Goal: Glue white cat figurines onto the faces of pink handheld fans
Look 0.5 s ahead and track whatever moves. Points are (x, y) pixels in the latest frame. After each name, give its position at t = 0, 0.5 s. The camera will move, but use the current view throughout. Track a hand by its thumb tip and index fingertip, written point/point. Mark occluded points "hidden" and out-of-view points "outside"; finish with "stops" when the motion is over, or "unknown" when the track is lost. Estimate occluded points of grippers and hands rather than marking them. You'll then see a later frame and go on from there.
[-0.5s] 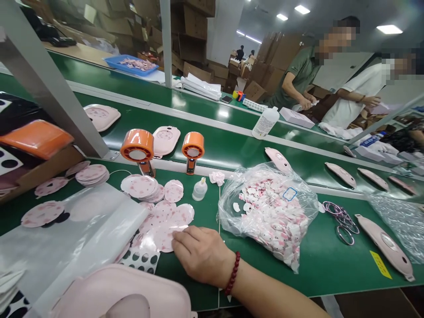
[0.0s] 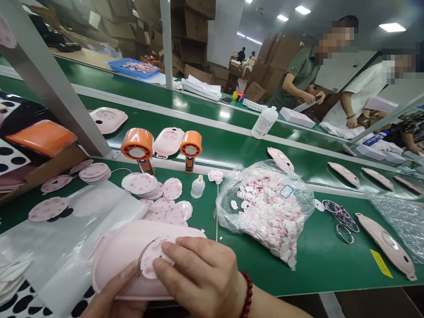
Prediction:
right hand: (169, 280)/(156, 263) (162, 284)/(171, 235)

